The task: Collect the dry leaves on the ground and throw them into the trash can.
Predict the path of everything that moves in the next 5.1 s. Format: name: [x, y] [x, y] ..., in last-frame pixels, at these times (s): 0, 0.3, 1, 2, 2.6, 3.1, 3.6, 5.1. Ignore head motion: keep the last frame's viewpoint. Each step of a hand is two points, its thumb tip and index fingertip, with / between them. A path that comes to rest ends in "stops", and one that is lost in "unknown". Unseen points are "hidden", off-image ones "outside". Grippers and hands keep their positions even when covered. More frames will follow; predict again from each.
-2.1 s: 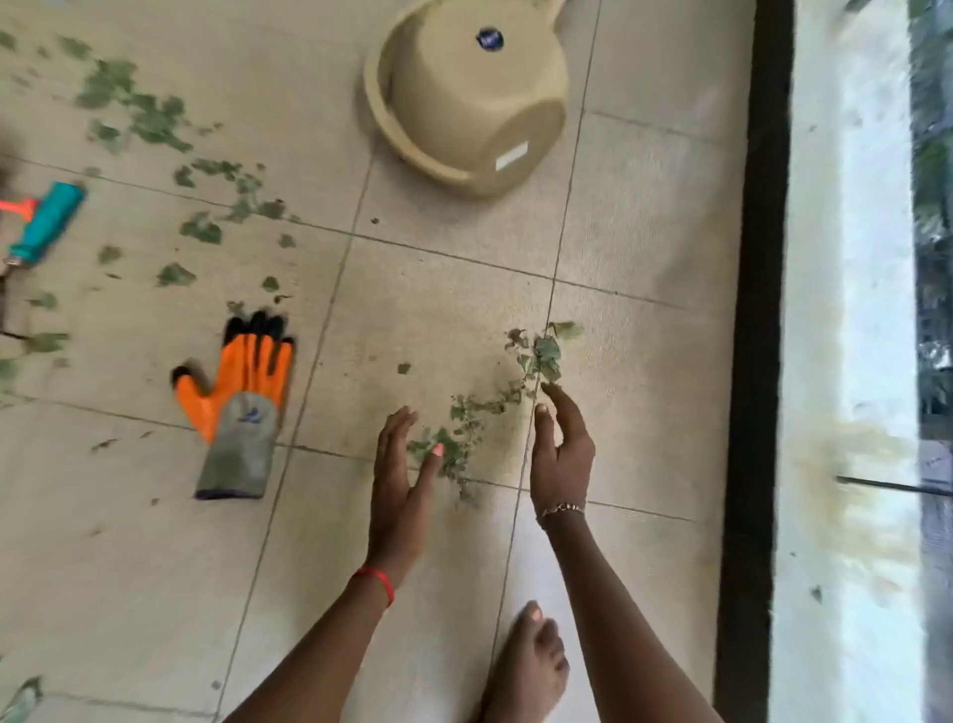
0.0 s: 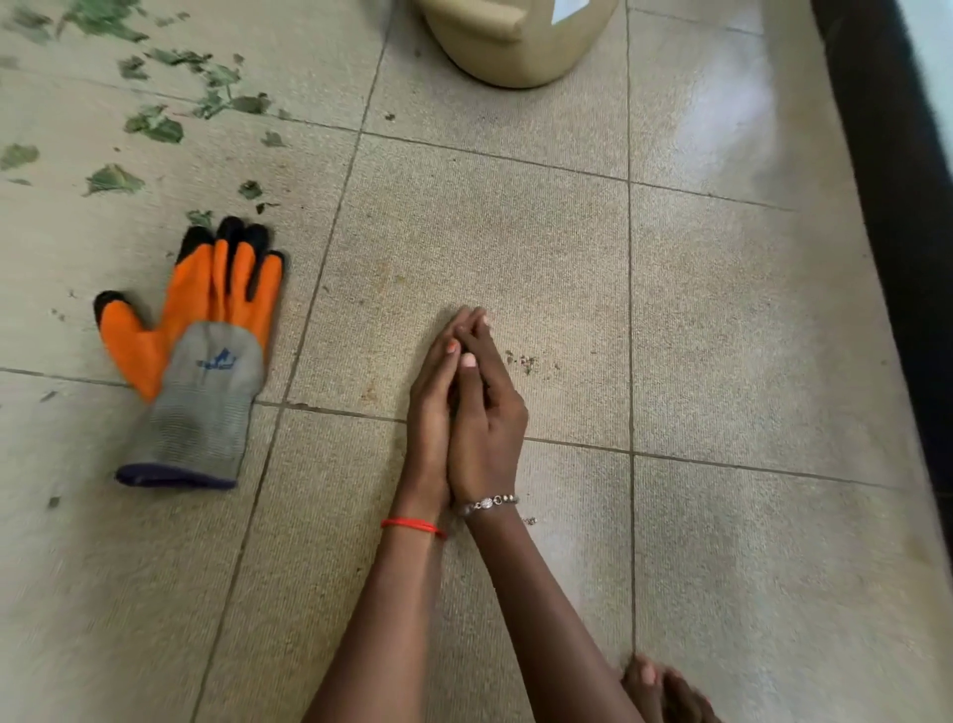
small bunch of dry green leaves: hidden [475, 387] [393, 384] [392, 389] [379, 379] [405, 389] hidden [373, 372]
left hand: [466, 358]/[488, 318] [174, 322]/[259, 301] [344, 302]/[368, 324] [344, 302]/[364, 324] [325, 302]/[339, 317] [356, 315]/[368, 325] [134, 314]/[243, 285] [333, 325]/[341, 340]
right hand: [467, 357]/[465, 320] [340, 354]/[388, 277] [433, 473]/[514, 363] [431, 415]/[500, 351] [453, 431]/[439, 416] [461, 370]/[462, 357] [402, 389]/[360, 329] [489, 389]/[469, 383]

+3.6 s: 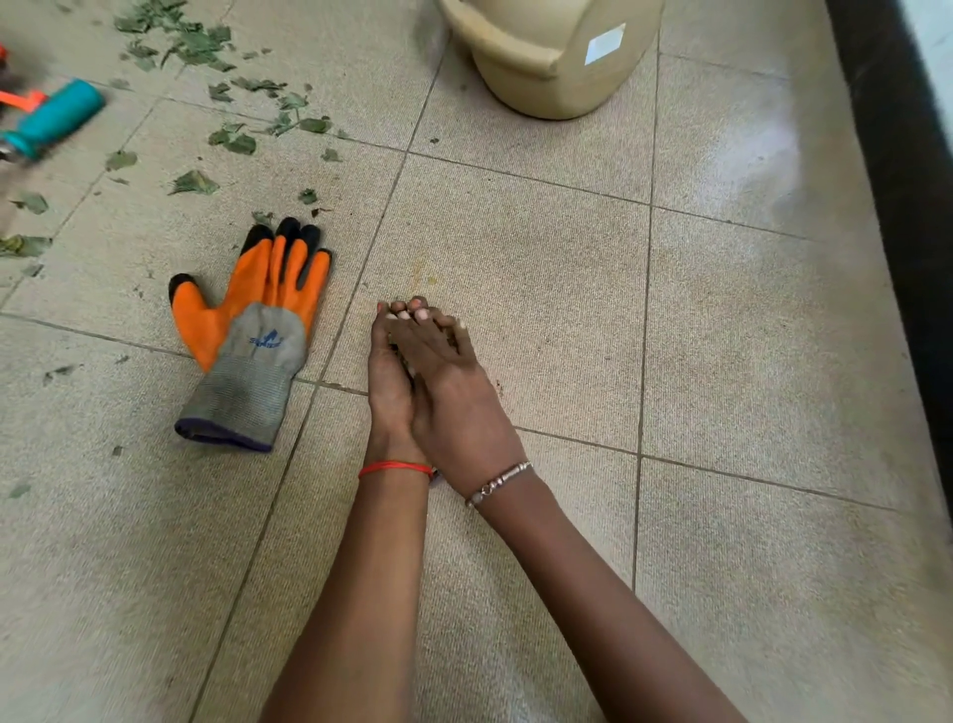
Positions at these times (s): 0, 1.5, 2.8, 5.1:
small bunch of dry green leaves: hidden [401, 360] [376, 355] hidden
left hand: [201, 295]/[293, 279] [370, 315]/[377, 324] [344, 308]/[346, 318] unknown
right hand: [427, 369]/[394, 315] [506, 383]/[489, 375] [474, 428]/[454, 403] unknown

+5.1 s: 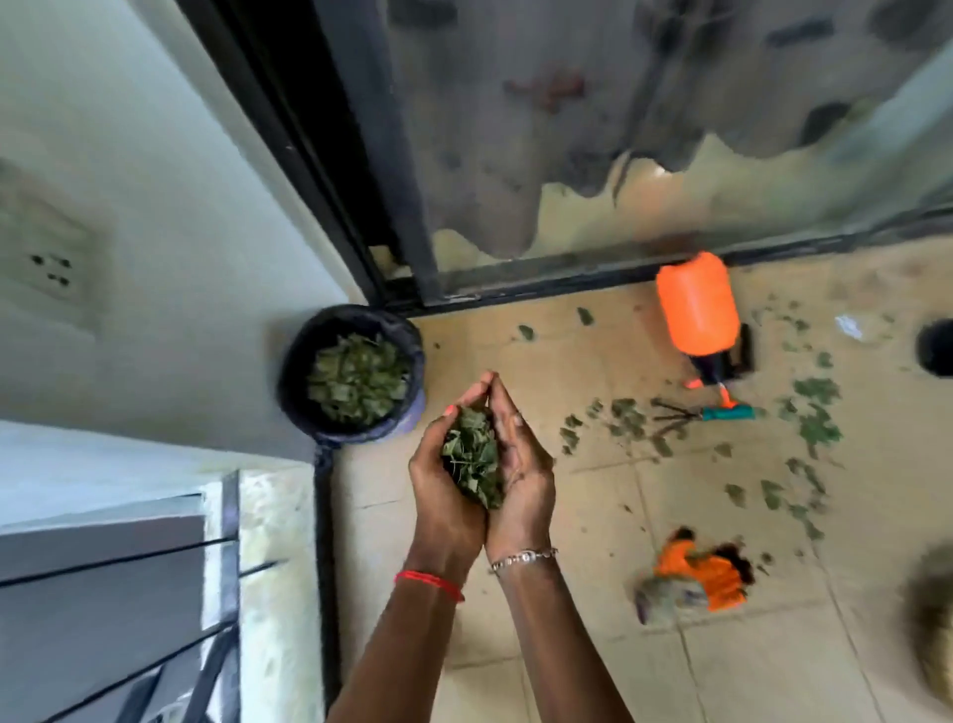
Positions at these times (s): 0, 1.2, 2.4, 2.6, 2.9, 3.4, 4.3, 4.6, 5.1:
larger bunch of dry green leaves: [610, 422] [610, 422] [610, 422] [610, 422] [610, 422] [532, 549] [553, 511] [544, 483] [545, 450]
left hand: [471, 403]/[491, 382] [536, 517]/[508, 476] [517, 539]/[478, 510] [469, 574]/[439, 550] [447, 649]/[422, 625] [483, 611]/[446, 598] [501, 479]/[487, 454] [490, 445]/[458, 425] [510, 400]/[487, 372]
right hand: [473, 420]/[469, 384] [567, 523]/[563, 524] [514, 501]/[511, 476] [501, 516]/[494, 490] [493, 685]/[465, 657] [499, 563]/[491, 530] [507, 512]/[511, 474] [530, 457]/[540, 426] [566, 391]/[580, 364]

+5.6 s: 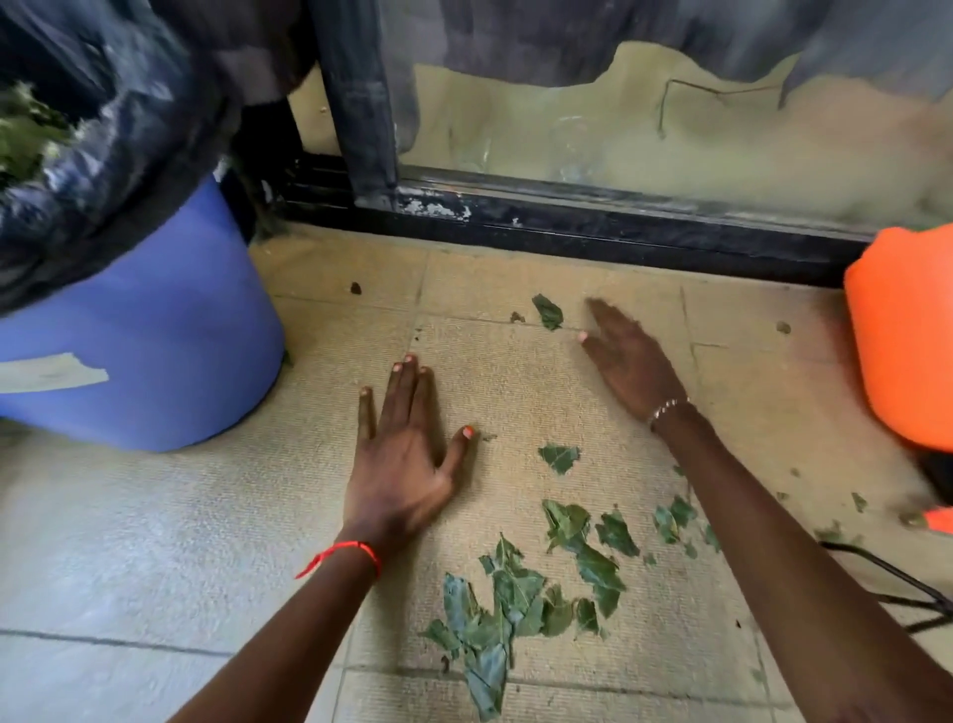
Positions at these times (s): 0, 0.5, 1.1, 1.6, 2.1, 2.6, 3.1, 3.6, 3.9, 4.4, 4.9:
larger bunch of dry green leaves: [533, 589] [533, 589] [524, 587] [529, 582] [594, 592] [649, 581] [663, 593] [662, 606] [663, 609] [658, 606] [656, 605]
left hand: [470, 426]/[419, 353] [440, 408]/[368, 353] [439, 421]/[388, 356] [446, 428]/[427, 363] [594, 598]/[572, 501] [655, 640]/[637, 538] [656, 637]/[638, 540] [656, 638]/[644, 536] [655, 637]/[646, 540] [650, 631]/[637, 535] [650, 630]/[635, 532]
right hand: [580, 334]/[589, 296] [446, 342]/[423, 314] [498, 390]/[471, 371] [611, 492]/[584, 449] [720, 558]/[759, 506] [882, 685]/[892, 617] outside/[767, 659] [805, 516]/[821, 482] [879, 494]/[882, 474] [802, 516]/[812, 490] [772, 518]/[752, 490]

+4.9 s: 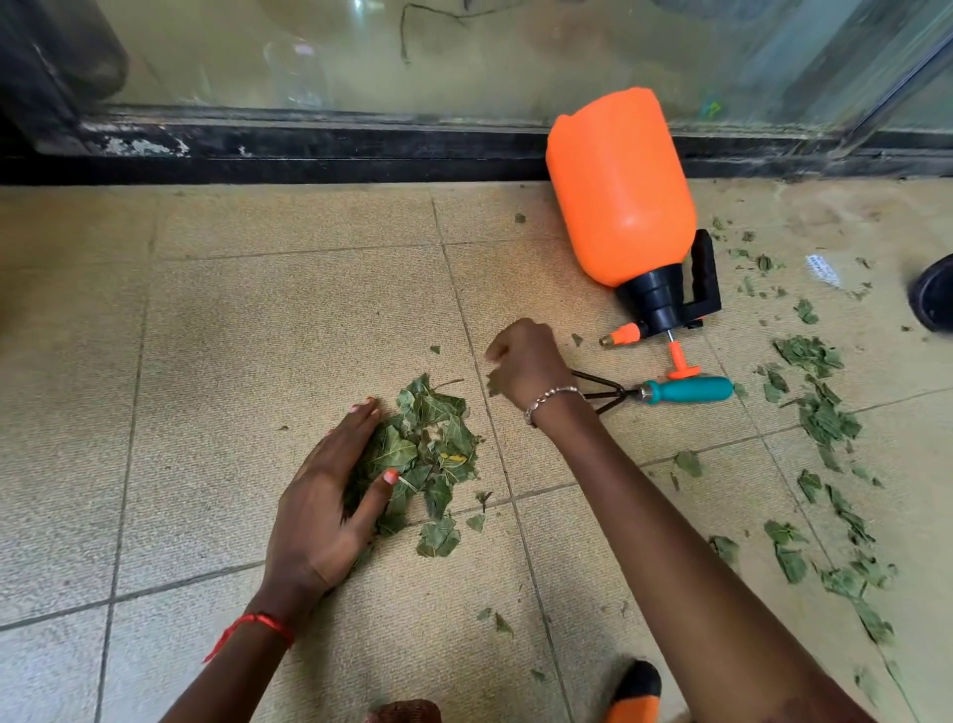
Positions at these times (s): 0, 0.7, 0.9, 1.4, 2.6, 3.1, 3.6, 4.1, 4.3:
larger bunch of dry green leaves: [420, 458] [421, 453] [423, 453] [414, 459] [404, 465] [380, 486] [394, 528] [394, 564] [411, 572]
left hand: [391, 469]/[386, 403] [388, 465]/[378, 397] [388, 467]/[379, 397] [386, 465]/[375, 394] [387, 360]/[374, 306] [368, 359]/[378, 319] [390, 483]/[401, 436] [357, 484]/[375, 432] [378, 508]/[402, 453]
right hand: [510, 367]/[498, 351] [489, 318]/[561, 313] [487, 305]/[564, 326] [424, 369]/[427, 336] [482, 224]/[515, 204] [388, 399]/[370, 376] [404, 489]/[410, 434] [395, 487]/[369, 492] [543, 544]/[554, 507]

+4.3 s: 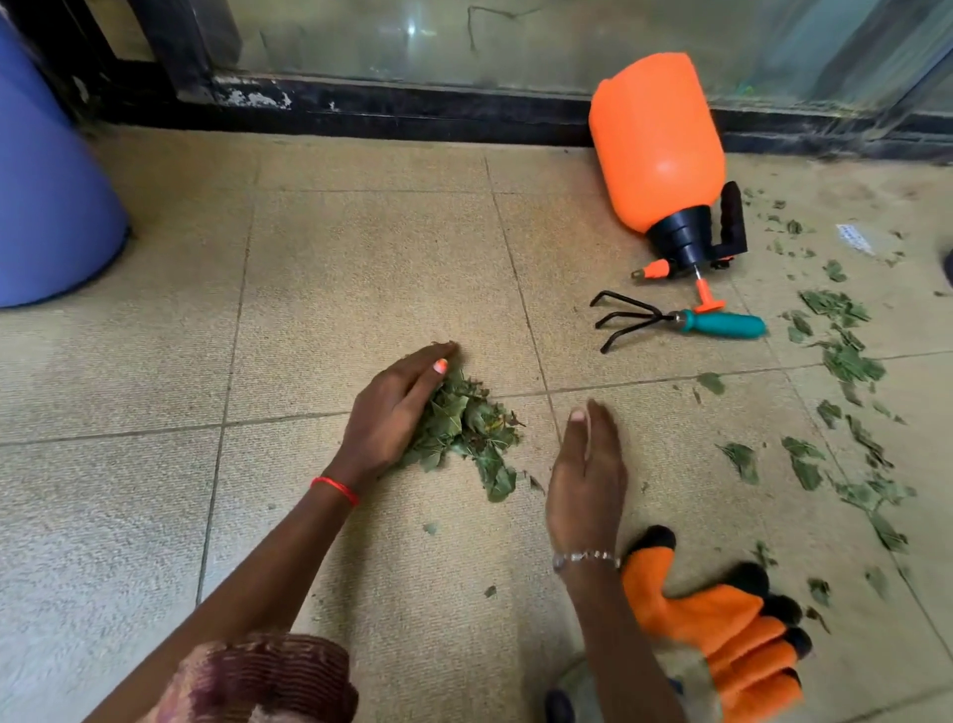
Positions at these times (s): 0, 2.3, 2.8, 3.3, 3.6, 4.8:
larger bunch of dry green leaves: [462, 425] [347, 451] [340, 472] [269, 498] [231, 506] [237, 512]
left hand: [440, 361]/[456, 341] [317, 400]/[323, 379] [310, 391]/[315, 397] [249, 411]/[255, 391] [207, 419]/[212, 398] [208, 428]/[216, 411]

